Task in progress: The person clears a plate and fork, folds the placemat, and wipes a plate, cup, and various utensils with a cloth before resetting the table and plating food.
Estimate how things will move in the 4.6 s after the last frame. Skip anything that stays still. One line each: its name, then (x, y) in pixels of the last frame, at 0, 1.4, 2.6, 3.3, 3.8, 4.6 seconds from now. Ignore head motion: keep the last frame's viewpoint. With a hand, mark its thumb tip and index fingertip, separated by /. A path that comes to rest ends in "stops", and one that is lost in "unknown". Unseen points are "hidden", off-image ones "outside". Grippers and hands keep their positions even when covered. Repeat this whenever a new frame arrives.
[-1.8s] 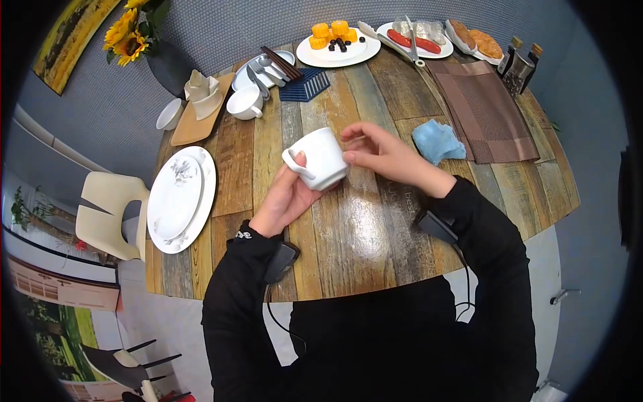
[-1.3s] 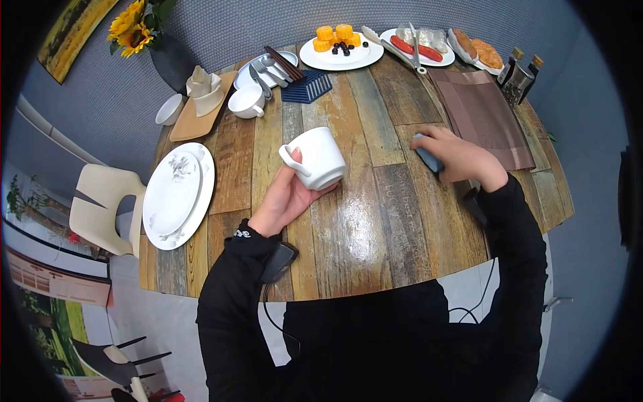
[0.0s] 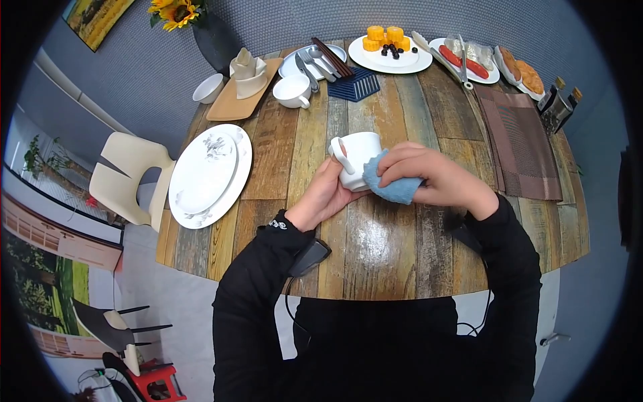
tall white mug: (357, 159) (355, 156) (371, 160) (374, 169) (374, 151) (378, 148)
blue cloth: (390, 183) (374, 140) (396, 142) (391, 142) (399, 134) (403, 127)
left hand: (340, 147)/(363, 146) (339, 148)/(357, 137) (356, 172)/(371, 154) (377, 199)/(374, 152) (368, 173)/(365, 152) (351, 157)/(368, 143)
right hand: (405, 193)/(388, 181) (384, 168)/(374, 125) (377, 179)/(383, 123) (379, 193)/(376, 125) (378, 179)/(388, 115) (379, 176)/(397, 108)

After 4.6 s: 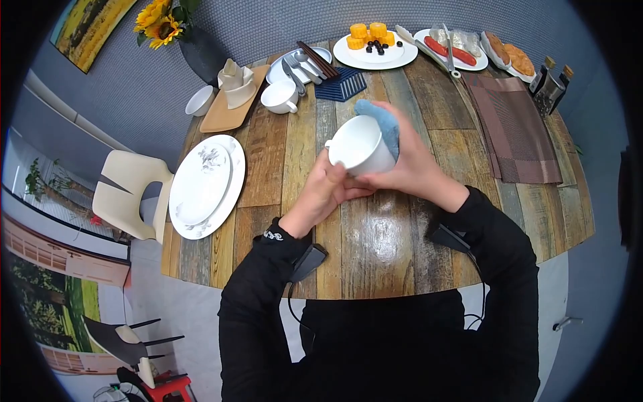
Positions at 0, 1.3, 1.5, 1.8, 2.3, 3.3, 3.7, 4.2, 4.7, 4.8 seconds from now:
tall white mug: (362, 147) (341, 169) (342, 166) (353, 180) (366, 147) (345, 160) (351, 165) (356, 156) (339, 172) (339, 172)
blue cloth: (383, 123) (371, 145) (384, 137) (372, 150) (390, 128) (355, 156) (366, 168) (377, 181) (352, 167) (351, 166)
left hand: (334, 158)/(354, 143) (329, 162)/(324, 131) (327, 159)/(328, 132) (336, 163)/(337, 140) (330, 149)/(362, 143) (317, 143)/(354, 149) (338, 155)/(346, 142) (345, 161)/(343, 135) (311, 144)/(348, 156) (312, 145)/(347, 159)
right hand: (365, 174)/(376, 105) (372, 162)/(359, 135) (382, 139)/(373, 129) (368, 165)/(364, 148) (384, 134)/(372, 124) (371, 177)/(356, 162) (365, 185)/(361, 178) (366, 196)/(363, 172) (366, 194)/(354, 183) (364, 193)/(352, 182)

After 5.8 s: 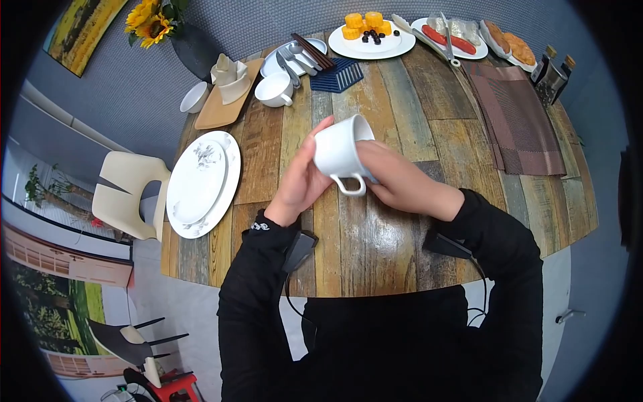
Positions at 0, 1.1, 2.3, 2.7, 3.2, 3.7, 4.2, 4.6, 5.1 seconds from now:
tall white mug: (343, 149) (349, 151) (347, 161) (340, 152) (317, 141) (316, 137) (325, 161) (311, 133) (267, 108)
blue cloth: hidden (381, 172) (378, 177) (377, 159) (372, 139) (375, 131) (370, 131) stops
left hand: (305, 132)/(336, 122) (343, 163)/(337, 125) (347, 181)/(338, 127) (344, 175)/(327, 120) (310, 148)/(302, 117) (270, 132)/(307, 121) (281, 135)/(325, 142) (259, 132)/(314, 135) (252, 130)/(257, 122)
right hand: (363, 184)/(350, 161) (364, 196)/(350, 155) (362, 205)/(343, 162) (362, 175)/(341, 144) (375, 142)/(362, 126) (382, 145)/(374, 120) (335, 132)/(321, 117) (330, 134)/(335, 133) (274, 115)/(278, 129)

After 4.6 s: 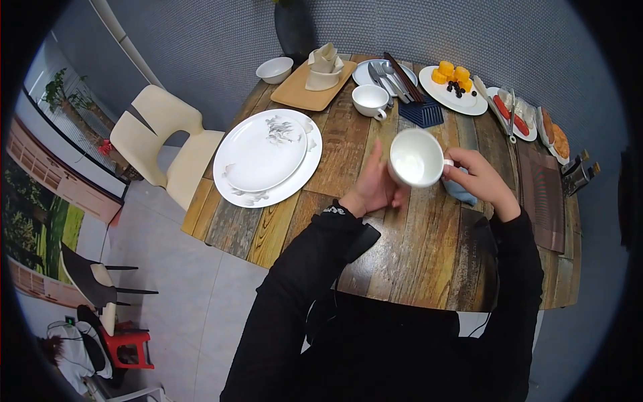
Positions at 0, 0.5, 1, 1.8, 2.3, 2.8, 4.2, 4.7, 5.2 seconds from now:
tall white mug: (416, 159) (374, 117) (340, 115) (333, 110) stops
blue cloth: (461, 190) (461, 190) (461, 190) (461, 190) (461, 190) (461, 190) (462, 181) (471, 168) (432, 190)
wide rounded white cup: (370, 100) (370, 100) (370, 100) (370, 100) (370, 99) (375, 104) (404, 173) (408, 186) (406, 182)
left hand: (377, 138)/(419, 161) (359, 131)/(359, 124) (350, 141)/(332, 124) (354, 142)/(347, 133) (360, 138)/(365, 137) (360, 135)/(366, 135) (391, 144)/(422, 164) (402, 153)/(426, 168) (405, 156)/(425, 172)
right hand: (442, 169)/(442, 169) (389, 129)/(385, 141) (355, 122)/(355, 133) (369, 109)/(377, 112) (379, 109)/(380, 120) (393, 114)/(388, 125) (462, 197)/(457, 174) (471, 182)/(470, 164) (430, 199)/(426, 186)

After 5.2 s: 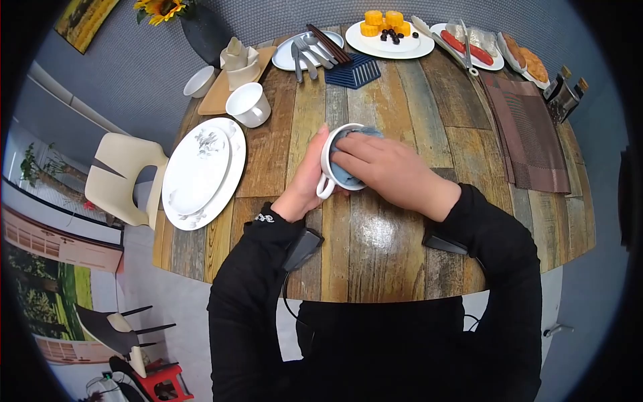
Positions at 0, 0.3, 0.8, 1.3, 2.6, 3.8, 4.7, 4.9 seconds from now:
blue cloth: (348, 163) (354, 172) (363, 184) (347, 157) (361, 147) (379, 151) (383, 157) (387, 157)
wide rounded white cup: (341, 158) (349, 162) (337, 149) (340, 156) (341, 139) (347, 139) (354, 145) (356, 142)
left hand: (319, 128)/(356, 140) (330, 133)/(356, 145) (305, 123)/(340, 126) (313, 125)/(347, 129) (301, 124)/(351, 129) (322, 139)/(328, 103) (372, 183)/(345, 113) (371, 177)/(345, 114)
right hand: (357, 172)/(346, 158) (365, 181)/(360, 171) (377, 189)/(357, 175) (370, 167)/(352, 148) (367, 179)/(356, 162) (361, 173)/(354, 142) (369, 183)/(352, 148) (367, 176)/(354, 143)

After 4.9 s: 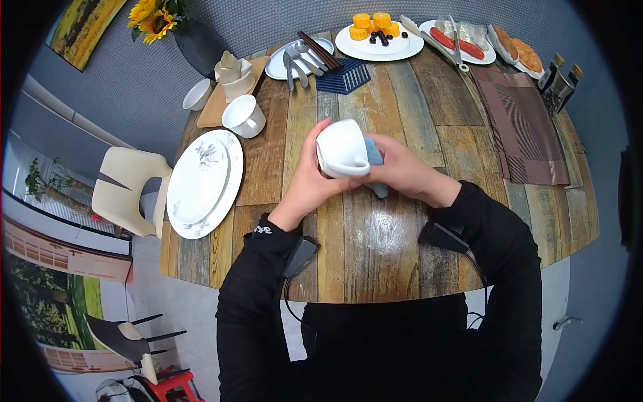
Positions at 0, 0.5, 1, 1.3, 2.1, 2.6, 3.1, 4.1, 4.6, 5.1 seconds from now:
blue cloth: (374, 161) (371, 162) (374, 106) (335, 134) (359, 131) (360, 114) (348, 122) (347, 122) (358, 114) (351, 122)
wide rounded white cup: (342, 149) (341, 137) (330, 145) (340, 166) (345, 158) (362, 151) (352, 161) (355, 157) (362, 154) (343, 146)
left hand: (359, 182)/(331, 122) (337, 158)/(337, 125) (316, 143)/(332, 133) (335, 155)/(347, 143) (323, 158)/(346, 140) (334, 152)/(362, 148) (352, 174)/(350, 138) (349, 166)/(350, 142) (347, 164)/(349, 133) (305, 140)/(338, 132)
right hand: (353, 181)/(340, 149) (350, 162)/(339, 137) (372, 118)/(367, 96) (351, 156)/(335, 132) (370, 165)/(344, 117) (379, 132)/(359, 104) (372, 148)/(344, 113) (369, 143)/(347, 115) (367, 143)/(355, 106) (371, 146)/(350, 114)

